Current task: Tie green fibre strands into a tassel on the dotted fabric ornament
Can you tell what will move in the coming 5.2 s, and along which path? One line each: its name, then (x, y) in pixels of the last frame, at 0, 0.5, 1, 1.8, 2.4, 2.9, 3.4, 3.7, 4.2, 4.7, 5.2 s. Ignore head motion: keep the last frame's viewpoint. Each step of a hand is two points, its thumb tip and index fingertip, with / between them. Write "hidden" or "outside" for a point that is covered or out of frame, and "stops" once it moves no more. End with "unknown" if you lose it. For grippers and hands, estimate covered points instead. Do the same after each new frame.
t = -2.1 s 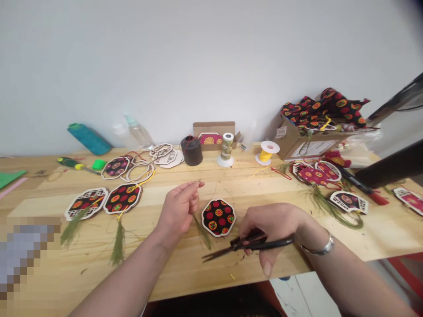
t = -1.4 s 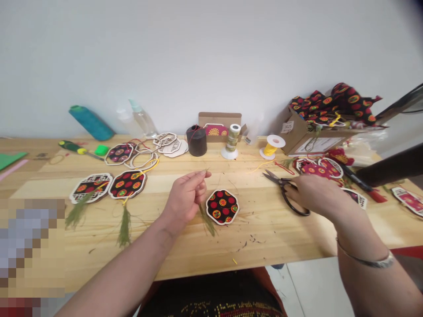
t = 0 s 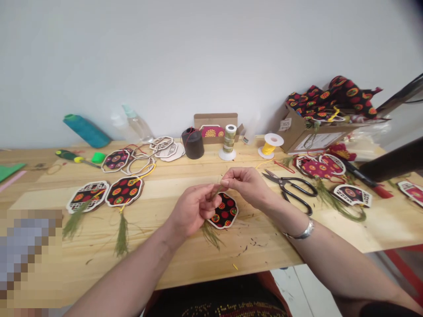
bunch of green fibre strands: (209, 225) (210, 225) (210, 225) (210, 225) (210, 226) (209, 226) (209, 226) (210, 226) (209, 226) (208, 226) (203, 217)
left hand: (217, 186)/(226, 188) (223, 190)/(229, 191) (223, 190)/(228, 193) (220, 187)/(223, 193) (221, 188)/(225, 192) (220, 188)/(225, 194) (220, 187)/(225, 192) (221, 188)/(225, 195) (221, 187)/(224, 193) (222, 188)/(226, 193) (209, 179)/(211, 181)
right hand: (220, 182)/(224, 186) (222, 180)/(225, 185) (219, 183)/(221, 184) (220, 182)/(222, 182) (222, 179)/(224, 183) (219, 183)/(222, 187) (221, 180)/(223, 186) (219, 184)/(222, 188) (220, 181)/(222, 187) (221, 180)/(223, 187) (228, 184)/(227, 189)

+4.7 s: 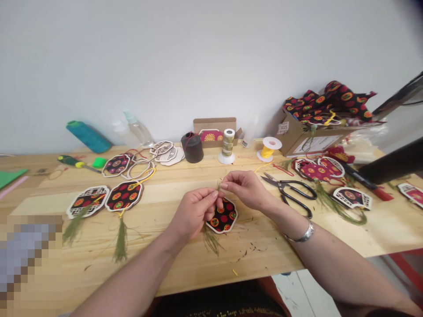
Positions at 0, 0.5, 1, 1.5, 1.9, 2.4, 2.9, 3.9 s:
bunch of green fibre strands: (208, 231) (202, 222) (199, 222) (201, 221) (203, 227) stops
left hand: (221, 192)/(225, 197) (208, 183)/(210, 185) (203, 181)/(205, 182) (208, 183)/(210, 185) (212, 185)/(216, 187) (215, 186)/(219, 188) stops
right hand: (220, 184)/(223, 190) (228, 188)/(226, 193) (245, 201)/(239, 203) (237, 191)/(237, 196) (222, 186)/(222, 191) (220, 192)/(220, 198) (219, 197)/(218, 205) (220, 185)/(218, 184)

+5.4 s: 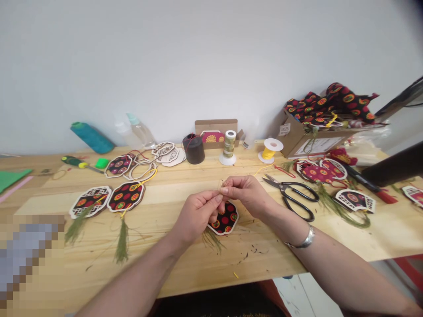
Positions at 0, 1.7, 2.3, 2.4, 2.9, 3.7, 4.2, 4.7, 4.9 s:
bunch of green fibre strands: (209, 232) (320, 26) (218, 190) (218, 190) (215, 205) (213, 224) (210, 230) (211, 232) (211, 234)
left hand: (223, 196)/(226, 206) (220, 193)/(225, 198) (220, 192)/(231, 206) (221, 194)/(227, 208) (220, 191)/(222, 201) (219, 194)/(223, 197) (219, 193)/(219, 199) (218, 189)/(218, 197) (222, 194)/(223, 203)
right hand: (219, 190)/(226, 196) (301, 44)/(302, 62) (221, 196)/(216, 200) (221, 205)/(215, 212) (219, 229)/(212, 238) (212, 261)/(206, 265) (211, 265)/(206, 269) (227, 182)/(228, 188) (221, 191)/(219, 197)

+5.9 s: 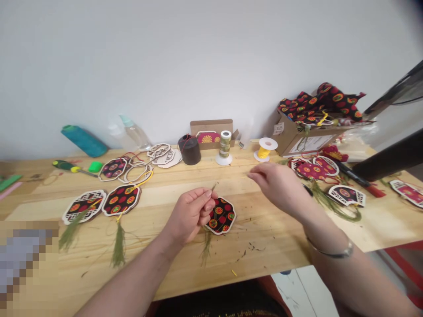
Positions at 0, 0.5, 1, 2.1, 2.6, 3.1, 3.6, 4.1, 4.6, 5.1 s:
black scissors: (305, 189) (283, 190) (270, 194) (247, 195) (246, 194) (254, 221) (268, 184) (272, 183) stops
bunch of green fibre strands: (208, 233) (207, 234) (207, 234) (207, 231) (207, 231) (188, 210) (195, 178) (200, 190) stops
left hand: (216, 192)/(216, 198) (215, 192)/(216, 198) (213, 191)/(213, 195) (217, 192)/(219, 199) (216, 192)/(218, 200) (185, 175)/(186, 177) (195, 185)/(199, 184) (207, 184)/(206, 190) stops
right hand: (249, 173)/(251, 179) (288, 196)/(287, 189) (260, 201)/(256, 199) (239, 190)/(243, 215) (239, 192)/(244, 212) (248, 247)/(258, 233) (269, 188)/(277, 191) (278, 184)/(282, 186) (225, 185)/(224, 189) (223, 185)/(224, 189)

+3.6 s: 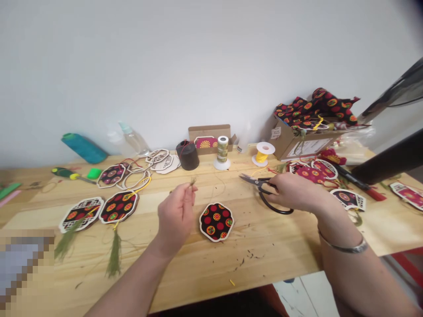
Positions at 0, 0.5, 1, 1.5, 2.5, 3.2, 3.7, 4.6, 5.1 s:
bunch of green fibre strands: (192, 184) (198, 196) (199, 197) (196, 195) (195, 191) (199, 191) (205, 192) stops
left hand: (192, 192)/(196, 190) (204, 190)/(204, 196) (205, 191)/(204, 197) (202, 190)/(203, 197) (200, 190)/(201, 195) (203, 191)/(207, 199) (206, 194)/(210, 202) (209, 195)/(212, 204) (209, 196)/(211, 207)
right hand: (268, 193)/(275, 196) (276, 189)/(281, 191) (223, 191)/(223, 194) (222, 190)/(223, 195) (278, 86)/(280, 53) (205, 199)/(208, 194) (208, 192)/(212, 195) (210, 193)/(210, 195) (211, 190)/(214, 192)

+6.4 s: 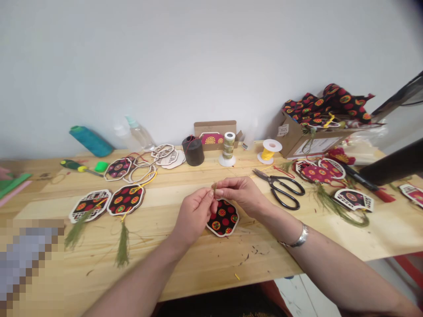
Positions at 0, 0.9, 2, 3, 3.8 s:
left hand: (216, 191)/(215, 208) (214, 191)/(217, 202) (217, 191)/(220, 199) (222, 195)/(222, 205) (221, 194)/(223, 202)

